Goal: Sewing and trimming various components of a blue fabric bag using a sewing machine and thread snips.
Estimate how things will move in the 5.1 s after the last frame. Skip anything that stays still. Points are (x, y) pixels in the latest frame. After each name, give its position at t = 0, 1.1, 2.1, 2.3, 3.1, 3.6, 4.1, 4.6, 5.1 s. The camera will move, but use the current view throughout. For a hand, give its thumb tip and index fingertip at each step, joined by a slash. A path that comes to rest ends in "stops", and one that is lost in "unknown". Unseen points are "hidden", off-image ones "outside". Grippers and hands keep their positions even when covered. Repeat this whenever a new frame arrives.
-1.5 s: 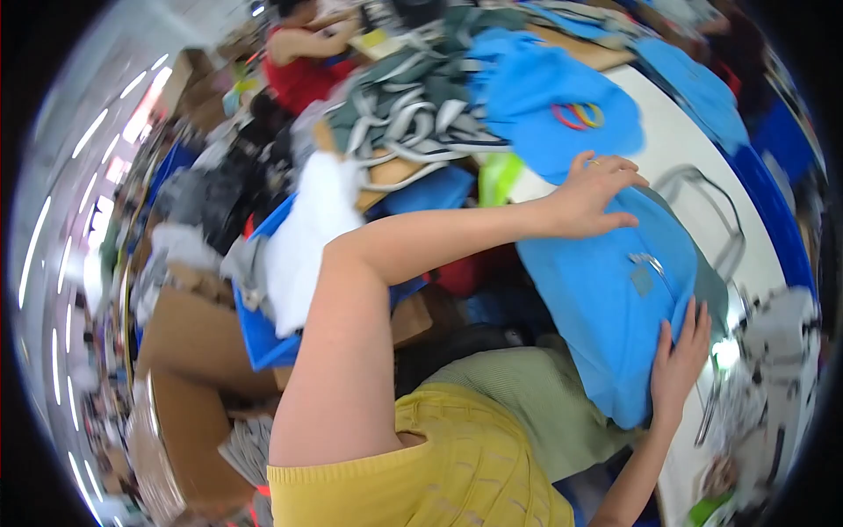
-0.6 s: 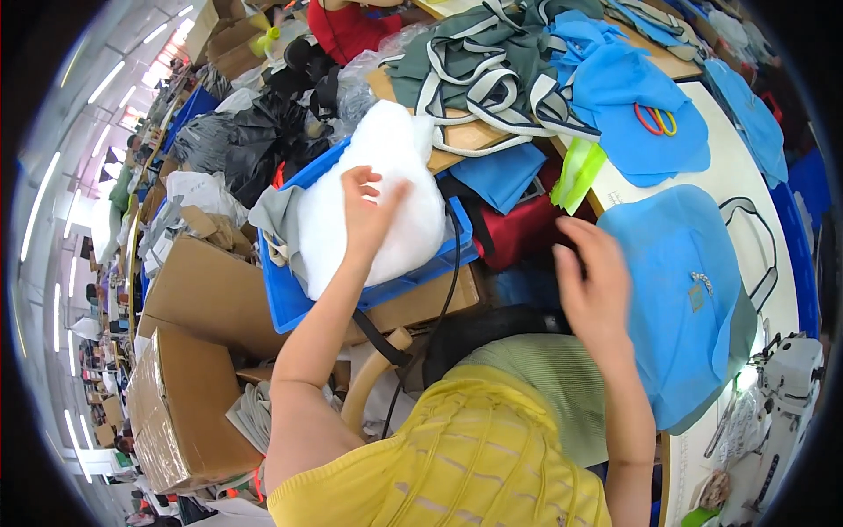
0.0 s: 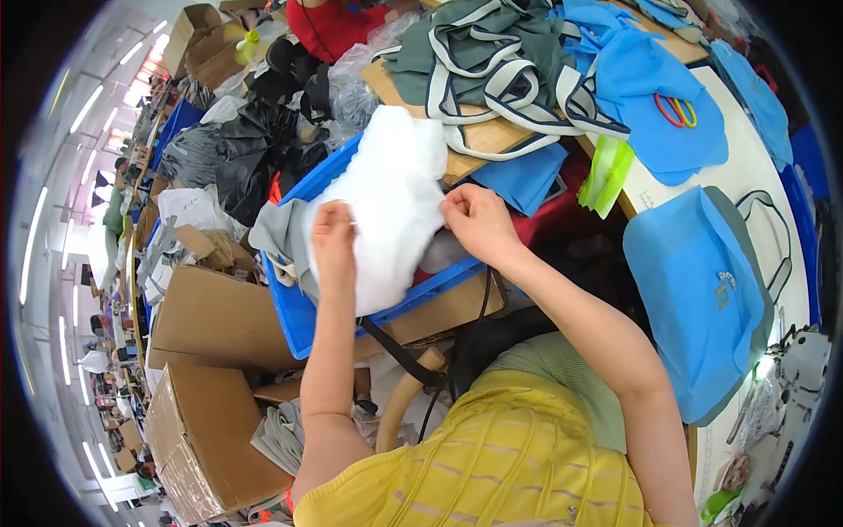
blue fabric panel with zipper pocket: (694, 296) (694, 296) (694, 296) (706, 365) (676, 453) (740, 432) (740, 432) (740, 432) (751, 421)
white padding sheet: (385, 217) (350, 231) (717, 362) (749, 357) (716, 301) (743, 322) (744, 317) (750, 302) (768, 328)
left hand: (343, 210)/(346, 207) (257, 223)/(254, 209) (706, 330)/(736, 276) (746, 293)/(727, 279) (722, 201)/(702, 181) (699, 216)/(690, 186) (699, 203)/(701, 189) (720, 223)/(759, 196) (756, 324)/(761, 297)
right hand: (443, 205)/(447, 209) (445, 200)/(446, 207) (709, 317)/(694, 292) (748, 285)/(756, 276) (678, 434)/(686, 432) (671, 412)/(683, 415) (663, 403)/(677, 408) (655, 389)/(671, 395) (749, 396)/(735, 393)

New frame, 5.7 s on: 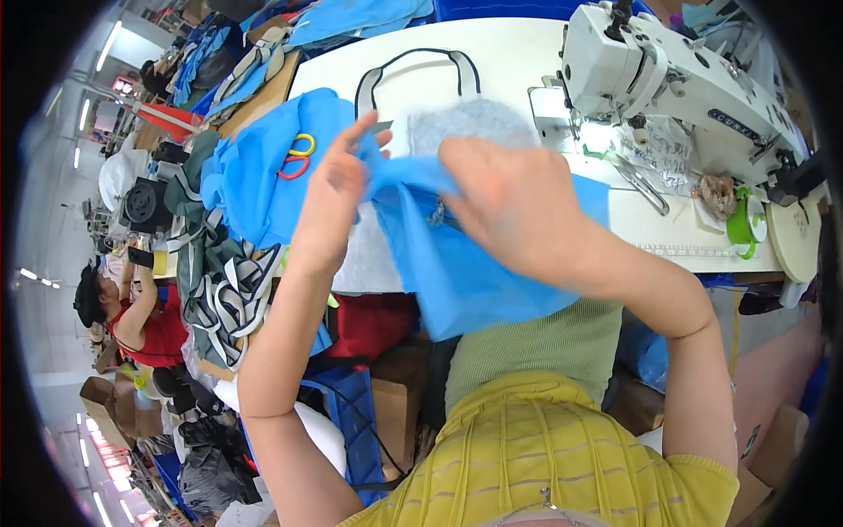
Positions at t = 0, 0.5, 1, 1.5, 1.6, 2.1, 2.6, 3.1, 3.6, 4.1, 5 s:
blue fabric panel with zipper pocket: (468, 263) (430, 259) (433, 200) (459, 195) (454, 189) (457, 196) (450, 200) (450, 197) (450, 197) (453, 198) (497, 213)
white padding sheet: (461, 128) (461, 128) (461, 128) (553, 156) (551, 152) (551, 177) (542, 177) (545, 239) (544, 243) (546, 247) (589, 266)
dark green bag panel with strap handle: (393, 132) (393, 132) (393, 132) (393, 132) (393, 132) (393, 132) (393, 132) (393, 132) (393, 132) (398, 114) (520, 56)
left hand: (380, 161)/(369, 111) (323, 190)/(324, 182) (365, 134)/(350, 112) (476, 131)/(469, 122) (463, 125)/(460, 121) (477, 142)/(469, 137) (464, 135)/(455, 130) (469, 132)/(462, 120) (469, 130)/(465, 120) (463, 132)/(463, 124) (533, 147)/(530, 143)
right hand: (449, 188)/(469, 172) (519, 245)/(516, 217) (520, 172)/(530, 150) (505, 230)/(500, 188) (501, 243)/(489, 205) (501, 267)/(485, 238) (502, 252)/(496, 224) (502, 251)/(496, 217) (503, 247)/(498, 212) (505, 250)/(500, 217) (548, 154)/(541, 154)

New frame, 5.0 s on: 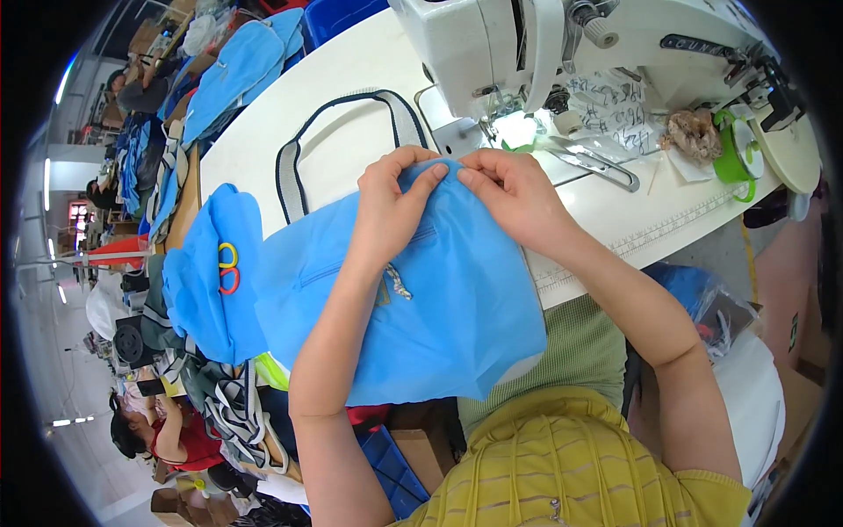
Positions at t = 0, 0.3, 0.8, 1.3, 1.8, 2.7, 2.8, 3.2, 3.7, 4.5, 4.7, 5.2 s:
blue fabric panel with zipper pocket: (415, 290) (414, 294) (425, 272) (426, 251) (427, 247) (388, 219) (388, 219) (387, 231) (382, 221) (407, 214) (410, 228) (412, 231)
white padding sheet: (520, 366) (519, 367) (523, 356) (527, 339) (526, 341) (496, 310) (496, 314) (503, 330) (493, 318) (483, 275) (500, 305) (501, 292)
dark green bag panel with strap handle: (336, 103) (334, 104) (337, 88) (342, 68) (347, 64) (542, 295) (543, 295) (321, 114) (314, 104) (331, 121) stops
left hand: (442, 171)/(438, 165) (442, 170)/(438, 166) (452, 149)/(452, 144) (462, 129)/(468, 120) (461, 129)/(464, 116) (471, 190)/(470, 194) (473, 193)/(472, 197) (497, 208)/(499, 183) (494, 199)/(502, 169) (479, 251)/(477, 246) (516, 275)/(510, 259) (503, 285)/(512, 266)
right hand: (462, 175)/(456, 174) (462, 173)/(456, 170) (504, 193)/(495, 176) (510, 174)/(499, 159) (515, 173)/(505, 159) (532, 222)/(523, 191) (532, 222)/(524, 191) (543, 247)/(535, 225) (543, 261)/(528, 235) (537, 275)/(531, 252) (539, 275)/(534, 254) (539, 276)/(543, 265)

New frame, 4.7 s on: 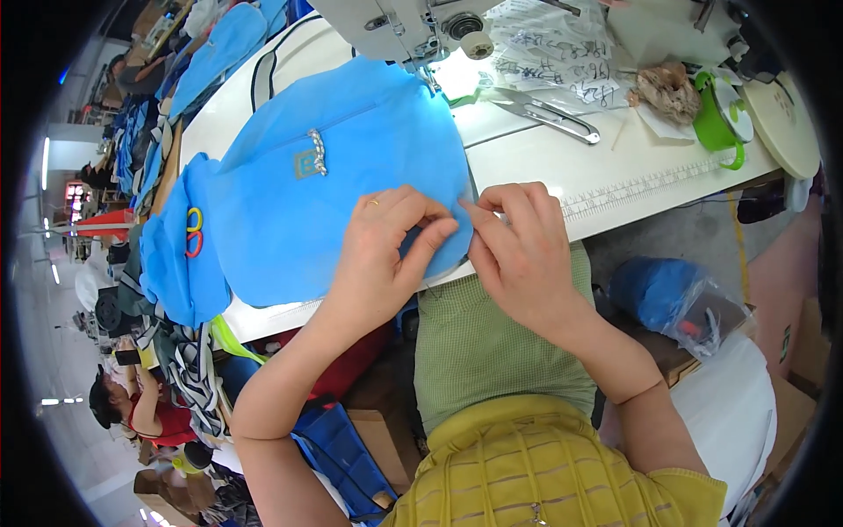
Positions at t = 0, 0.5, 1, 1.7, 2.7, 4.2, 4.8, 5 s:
blue fabric panel with zipper pocket: (336, 178) (339, 181) (342, 178) (347, 180) (320, 165) (316, 132) (308, 112) (304, 109)
white padding sheet: (441, 270) (445, 257) (453, 271) (450, 265) (422, 261) hidden (245, 186) (251, 195)
dark green bag panel with strap handle: (263, 74) (267, 73) (269, 73) (276, 72) (254, 62) (256, 45) (254, 39) (247, 43)
left hand: (449, 230)/(443, 213) (438, 243)/(446, 221) (444, 254)/(451, 235) (442, 252)/(458, 235) (440, 180)/(452, 148) (438, 181)/(439, 163) (427, 149)/(428, 136) (430, 144)/(434, 127)
right hand: (481, 235)/(473, 209) (481, 236)/(483, 221) (481, 240)/(486, 227) (481, 271)/(477, 251) (472, 255)/(480, 239) (483, 176)/(460, 148) (469, 147)/(450, 121) (471, 140)/(458, 120)

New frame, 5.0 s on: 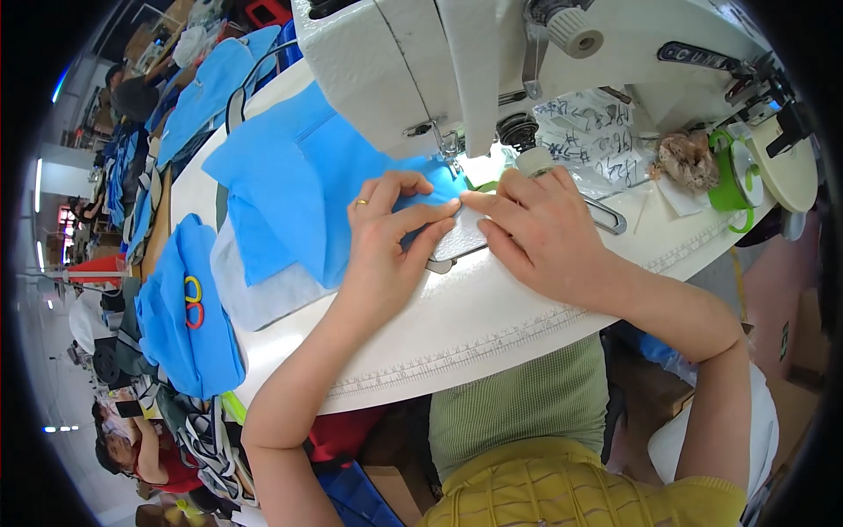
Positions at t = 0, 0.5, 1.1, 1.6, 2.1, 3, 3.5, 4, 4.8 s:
blue fabric panel with zipper pocket: (310, 191) (312, 219) (310, 237) (323, 251) (345, 281) (325, 275) (338, 282) (357, 296) (349, 277)
white padding sheet: (261, 292) (285, 347) (363, 382) (386, 403) (449, 410) (471, 391) (472, 392) (517, 348) (535, 364)
dark green bag panel with strap handle: (237, 108) (205, 186) (197, 224) (195, 245) (205, 324) (217, 319) (213, 323) (237, 326) (230, 341)
left hand: (449, 230)/(453, 211) (447, 225)/(458, 195) (430, 241)/(442, 213) (437, 228)/(458, 207) (455, 257)/(453, 220) (391, 196)/(400, 218) (441, 230)/(451, 211) (456, 237)/(466, 214) (472, 290)/(443, 263)
right hand: (494, 228)/(481, 205) (495, 229)/(488, 208) (484, 249)/(471, 226) (485, 260)/(470, 242) (501, 247)/(488, 230) (472, 271)/(448, 243) (484, 279)/(471, 262) (503, 284)/(482, 269) (509, 271)/(477, 253)

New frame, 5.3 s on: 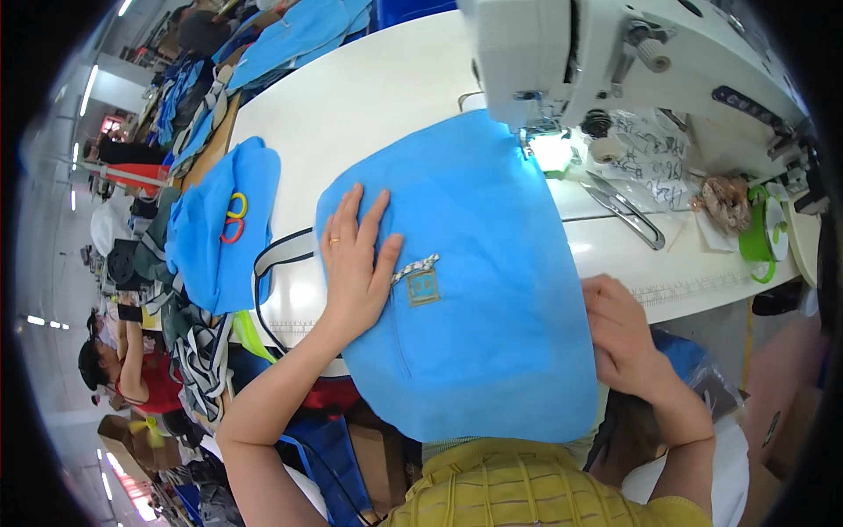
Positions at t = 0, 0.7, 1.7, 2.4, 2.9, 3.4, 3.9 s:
blue fabric panel with zipper pocket: (454, 283) (420, 266) (420, 259) (440, 268) (418, 264) (438, 264) (428, 284)
white padding sheet: (519, 378) (471, 413) (463, 386) (317, 294) (479, 414) (496, 404) (492, 399)
dark green bag panel with strap handle: (270, 263) (526, 349) (525, 337) (325, 338) (532, 281) (282, 254) (270, 230)
left hand: (403, 238)/(387, 197) (318, 166)/(308, 154) (438, 331)/(438, 332) (491, 368)/(487, 365) (502, 219)/(501, 214) (451, 175)/(455, 191) (510, 208)/(518, 185)
right hand: (583, 332)/(563, 317) (495, 378)/(531, 373) (486, 382)/(490, 366) (496, 383)/(520, 371) (517, 370)/(540, 341) (545, 313)/(531, 272) (527, 316)/(516, 280)

